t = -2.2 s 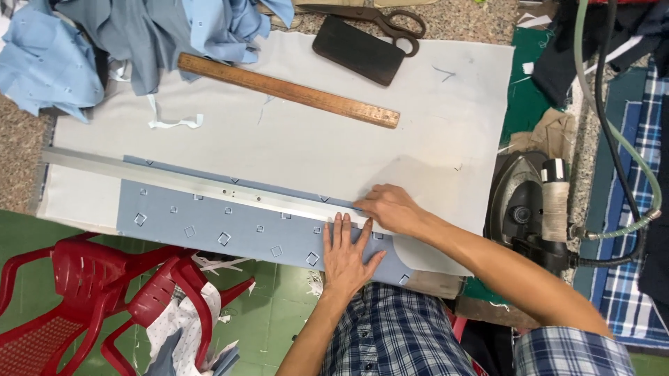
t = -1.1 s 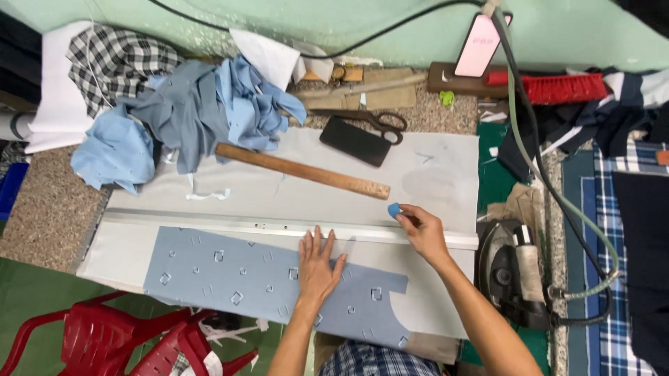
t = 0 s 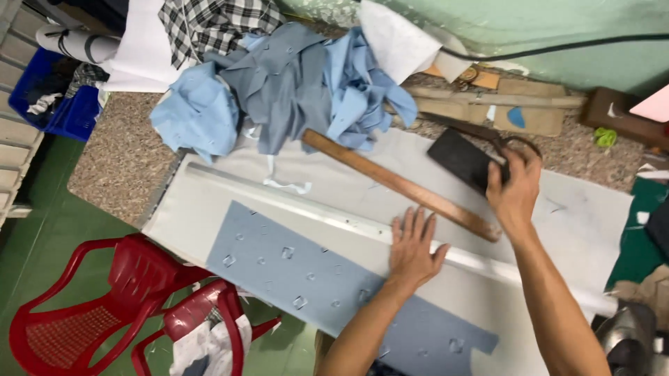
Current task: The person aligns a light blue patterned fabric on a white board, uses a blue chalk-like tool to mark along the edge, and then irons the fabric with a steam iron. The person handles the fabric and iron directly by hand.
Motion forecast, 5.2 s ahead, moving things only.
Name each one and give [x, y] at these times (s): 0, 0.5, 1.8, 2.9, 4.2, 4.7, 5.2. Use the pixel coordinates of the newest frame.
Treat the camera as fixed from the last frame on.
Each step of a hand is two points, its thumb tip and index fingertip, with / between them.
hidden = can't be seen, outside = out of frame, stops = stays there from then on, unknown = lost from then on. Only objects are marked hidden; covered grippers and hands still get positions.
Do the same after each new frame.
long metal ruler: [378, 232] [381, 230] [366, 234] [330, 209] [347, 223] [367, 227] [402, 193]
light blue fabric piece: hidden hidden hidden hidden [381, 233] [380, 237] [435, 290]
crumpled gray-blue patterned fabric: [280, 84] [280, 84] [280, 84] [280, 84] [340, 168] [350, 180] [383, 216]
crumpled gray-blue patterned fabric: hidden hidden hidden [156, 110] [186, 125] stops
wooden ruler: [401, 185] [401, 185] [401, 185] [401, 185] [401, 185] [401, 185] [434, 177]
left hand: [449, 245]/[434, 215] [297, 254]/[295, 224] [301, 222]/[290, 198] [174, 123]/[176, 118] [274, 195]/[269, 173] [324, 233]/[316, 205] [361, 209]/[343, 186]
right hand: [493, 160]/[505, 149] [374, 303]/[395, 288] [362, 234]/[375, 219] [247, 116]/[236, 94] [436, 284]/[442, 272] [406, 268]/[406, 261] [460, 339]/[460, 317]

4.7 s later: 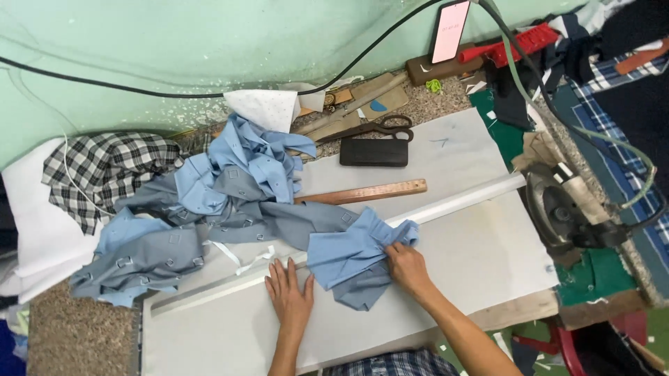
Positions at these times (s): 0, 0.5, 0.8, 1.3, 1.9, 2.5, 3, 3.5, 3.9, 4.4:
long metal ruler: [340, 245] [342, 203] [353, 198] stops
light blue fabric piece: [355, 249] [414, 253] [412, 256] [496, 232] [386, 284] [373, 279] [363, 228] [383, 353] [364, 305] [365, 311]
crumpled gray-blue patterned fabric: [303, 222] [337, 227] [336, 226] [359, 240] [121, 191] [167, 237] stops
wooden ruler: [361, 194] [363, 179] [342, 194] stops
white fabric strip: [244, 263] [253, 255] [270, 288] stops
left hand: [311, 276]/[290, 259] [326, 238]/[301, 231] [351, 258]/[342, 241] [366, 247]/[364, 241] [243, 259]/[218, 249] [351, 270]/[345, 247] [265, 283]/[276, 269] [282, 345]/[260, 367] [290, 314]/[276, 303] [326, 375]/[302, 350]
right hand: [391, 256]/[386, 252] [462, 275]/[450, 259] [421, 250]/[429, 236] [542, 244]/[535, 254] [345, 343]/[337, 317] [407, 256]/[409, 248] [489, 245]/[492, 243] [462, 298]/[455, 299] [435, 273]/[441, 253] [432, 352]/[432, 319]

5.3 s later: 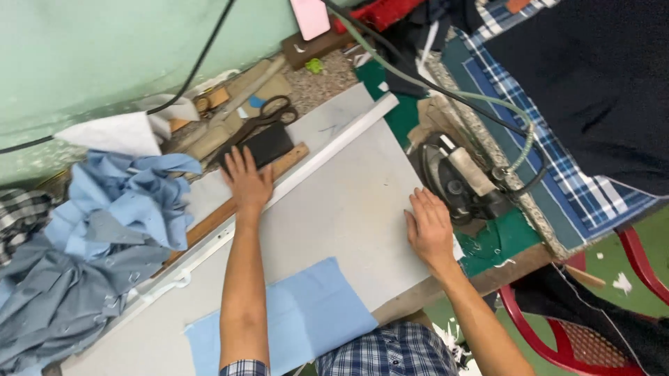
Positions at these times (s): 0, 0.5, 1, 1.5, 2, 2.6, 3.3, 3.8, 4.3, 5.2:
long metal ruler: [261, 206] [261, 206] [261, 206] [261, 206] [261, 206] [266, 203] [269, 206] [255, 222] [169, 306] [198, 355]
black rectangular weight block: [261, 149] [279, 157] [296, 304] outside outside [136, 374] stops
steam iron: [458, 180] [459, 179] [455, 179] [288, 317] [225, 348] [225, 350] [216, 348] [219, 349] [221, 350] [214, 341]
white fabric strip: [167, 286] [167, 286] [167, 286] [167, 286] [167, 286] [182, 277] [98, 278] stops
left hand: [271, 166]/[246, 149] [285, 175]/[269, 152] [304, 323]/[286, 302] outside outside [172, 287]/[165, 276] [186, 284]/[169, 267] [172, 295]/[169, 276] outside outside
right hand: [407, 211]/[411, 196] [465, 203]/[483, 181] [445, 166]/[458, 152] [261, 335]/[272, 312] [250, 368]/[195, 364] [198, 375]/[204, 339] outside/[195, 348] [188, 371]/[206, 351] [191, 369]/[209, 343] [180, 368]/[146, 362]

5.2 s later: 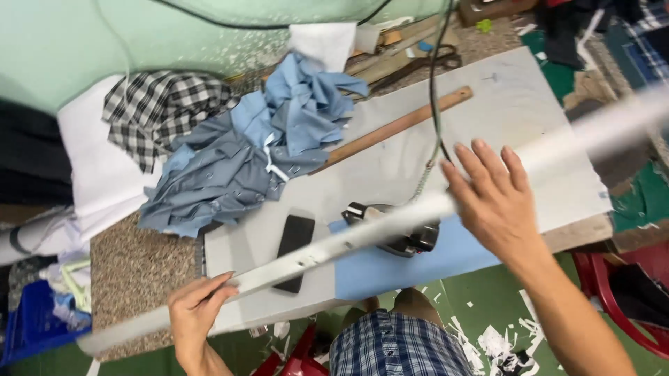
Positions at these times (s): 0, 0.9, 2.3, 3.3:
long metal ruler: [361, 236] [592, 200] hidden hidden
black rectangular weight block: [294, 251] [294, 251] [294, 251] [267, 236]
steam iron: [392, 228] [392, 228] [392, 228] [357, 244]
left hand: [235, 287]/[230, 277] [620, 190]/[630, 180] [584, 144]/[585, 134] [284, 247]/[261, 236]
right hand: [452, 179]/[442, 158] [518, 331]/[505, 331] [599, 32]/[589, 38] [336, 257]/[347, 239]

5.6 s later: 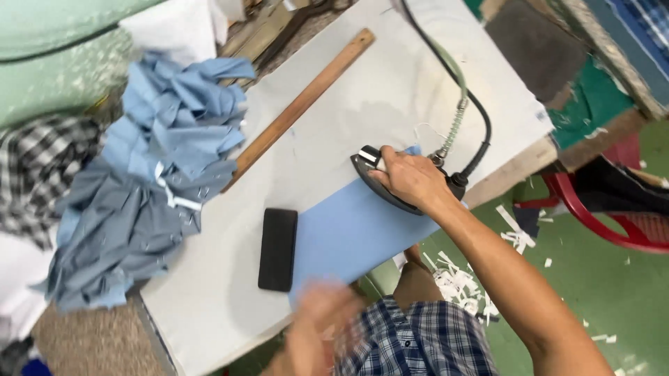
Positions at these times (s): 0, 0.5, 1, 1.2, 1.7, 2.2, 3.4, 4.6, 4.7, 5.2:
black rectangular weight block: [278, 249] [283, 234] [352, 186] [353, 184] [352, 186] [354, 185] [200, 284] [191, 289] [196, 290] [392, 225]
steam iron: [402, 180] [411, 169] [424, 154] [426, 149] [428, 155] [433, 133] [312, 193] [233, 244] [235, 245] [280, 232]
left hand: [363, 325]/[365, 311] [298, 250]/[281, 228] [352, 206]/[355, 179] [358, 205]/[355, 177] [358, 205]/[353, 178] [359, 206]/[355, 177] [291, 235]/[274, 227] [223, 271]/[188, 276] [229, 274]/[194, 281] [415, 219]/[384, 207]
right hand: [371, 171]/[393, 165] [393, 149]/[415, 156] [407, 142]/[426, 147] [409, 139]/[428, 143] [409, 139]/[429, 142] [404, 133]/[424, 131] [328, 202]/[322, 184] [264, 235]/[272, 211] stops

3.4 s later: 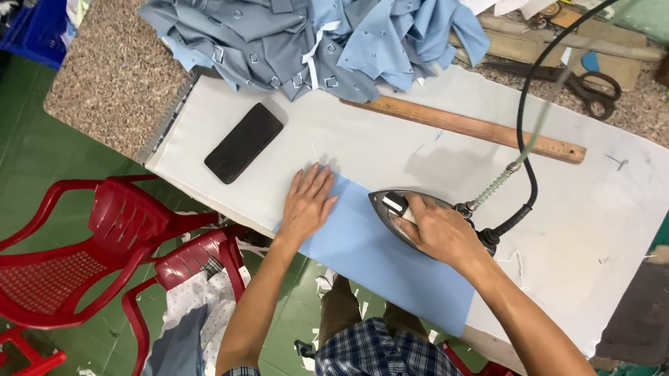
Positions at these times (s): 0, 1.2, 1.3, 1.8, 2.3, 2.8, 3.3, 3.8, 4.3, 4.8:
black rectangular weight block: [244, 142] [234, 136] [236, 141] [413, 294] [401, 264] [383, 246] [373, 249] [248, 200] [362, 200] [415, 221]
steam iron: [423, 221] [353, 179] [353, 180] [363, 190] [342, 221] [312, 194] [298, 180] [317, 175] [430, 242] [492, 278]
left hand: [336, 196]/[334, 176] [262, 150]/[239, 123] [263, 158]/[239, 131] [425, 305]/[419, 272] [438, 281]/[447, 257] [410, 259]/[415, 236] [392, 262]/[403, 239] [258, 224]/[249, 191] [355, 219]/[378, 201] [398, 239]/[423, 221]
right hand: [399, 222]/[408, 203] [329, 178]/[354, 170] [330, 178]/[353, 171] [333, 178]/[355, 172] [310, 240]/[323, 222] [282, 208]/[296, 192] [266, 191]/[282, 175] [278, 171]/[302, 159] [423, 208]/[436, 223] [495, 247]/[502, 261]

